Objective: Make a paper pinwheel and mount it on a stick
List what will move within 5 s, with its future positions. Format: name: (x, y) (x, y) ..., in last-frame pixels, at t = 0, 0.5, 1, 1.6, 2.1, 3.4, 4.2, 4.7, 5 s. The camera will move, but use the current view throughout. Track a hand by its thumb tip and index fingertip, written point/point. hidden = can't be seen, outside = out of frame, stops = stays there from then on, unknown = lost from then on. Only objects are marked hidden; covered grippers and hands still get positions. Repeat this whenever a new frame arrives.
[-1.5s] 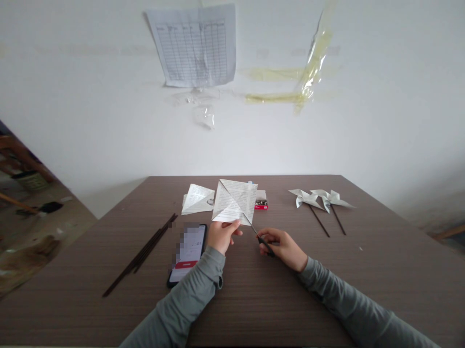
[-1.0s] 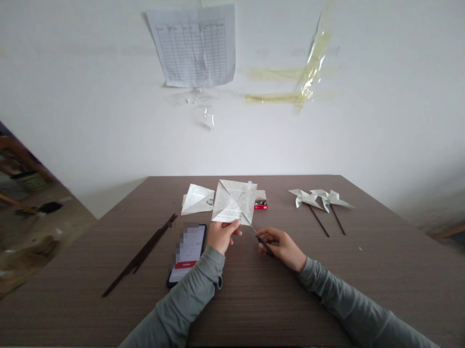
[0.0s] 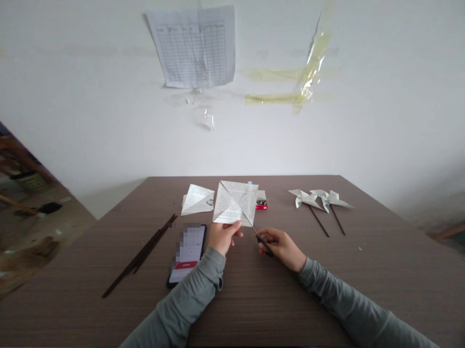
printed paper square with diagonal cuts: (235, 203) (236, 204) (238, 205) (238, 205) (240, 206) (240, 206) (247, 216) (247, 219) (245, 221)
black-handled scissors: (258, 236) (258, 236) (258, 236) (257, 235) (258, 235) (258, 235) (267, 238) (273, 241) (285, 239)
left hand: (243, 223)/(240, 222) (245, 222)/(239, 222) (244, 223)/(241, 223) (246, 223)/(241, 223) (245, 225)/(242, 224) (244, 226)/(242, 224) (234, 228)/(234, 221) (237, 238)/(242, 228) (236, 238)/(242, 229)
right hand: (251, 245)/(254, 240) (252, 245)/(254, 239) (251, 245)/(254, 239) (250, 246)/(255, 238) (251, 245)/(255, 238) (250, 244)/(255, 239) (259, 246)/(266, 243) (270, 247)/(271, 245) (284, 246)/(279, 241)

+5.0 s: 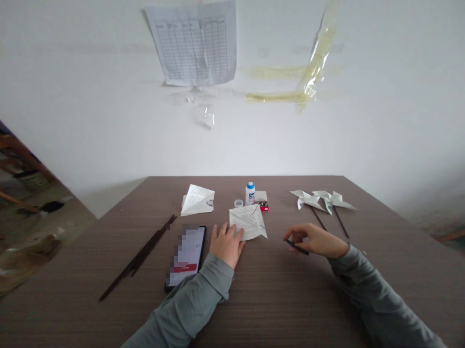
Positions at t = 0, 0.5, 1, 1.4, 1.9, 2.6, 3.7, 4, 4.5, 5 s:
printed paper square with diagonal cuts: (247, 222) (259, 237) stops
black-handled scissors: (289, 243) (265, 229) (263, 233) (262, 234) (253, 233) (242, 230) (228, 216) (226, 211) stops
left hand: (238, 241)/(244, 231) (249, 252)/(256, 245) (250, 253)/(257, 245) (250, 253)/(256, 247) (249, 253)/(256, 242) (238, 244)/(242, 244) (232, 231)/(235, 224) (233, 229)/(233, 219) (233, 228)/(235, 217) (238, 243)/(244, 231)
right hand: (288, 251)/(283, 245) (268, 237)/(266, 229) (267, 239)/(264, 240) (283, 237)/(272, 239) (270, 239)/(263, 242) (266, 241)/(259, 231) stops

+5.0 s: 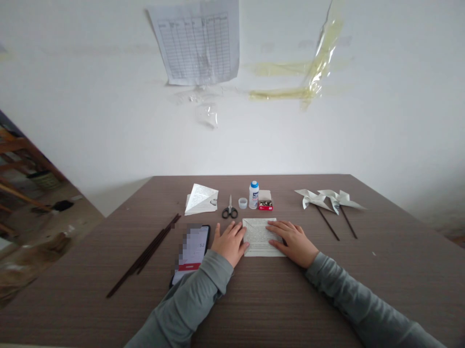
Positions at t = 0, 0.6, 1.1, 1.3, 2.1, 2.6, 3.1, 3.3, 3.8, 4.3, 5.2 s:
white glue bottle with blue top: (254, 195) (254, 195) (254, 195) (252, 195) (275, 212) (277, 216) (273, 218) stops
left hand: (242, 243)/(248, 231) (241, 244)/(246, 231) (238, 244)/(245, 231) (238, 244)/(244, 231) (242, 245)/(246, 232) (245, 247)/(248, 233) (252, 256)/(252, 236) (251, 256)/(253, 238) (257, 259)/(254, 238) stops
right hand: (269, 240)/(261, 229) (267, 219)/(258, 207) (258, 207)/(244, 195) (259, 204)/(243, 193) (280, 208)/(265, 203) (273, 215)/(269, 205) (263, 222)/(268, 225) (261, 225)/(268, 228) stops

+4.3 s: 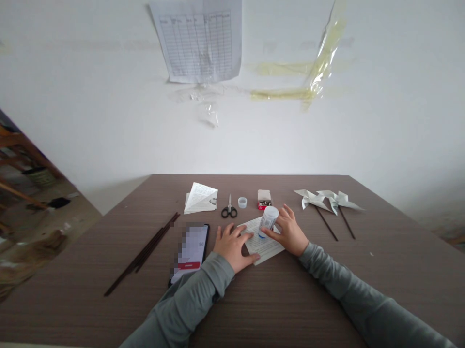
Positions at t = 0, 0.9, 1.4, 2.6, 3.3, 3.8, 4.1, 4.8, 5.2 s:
white glue bottle with blue top: (267, 221) (270, 219) (269, 219) (280, 211) (280, 209) (282, 209) (283, 209) (280, 209) (271, 197)
right hand: (258, 227)/(267, 229) (260, 225)/(268, 227) (260, 225)/(267, 228) (269, 217)/(269, 212) (281, 210)/(274, 202) (278, 210)/(287, 211) (278, 212)/(288, 203) (276, 210)/(281, 207) (267, 199)/(271, 195)

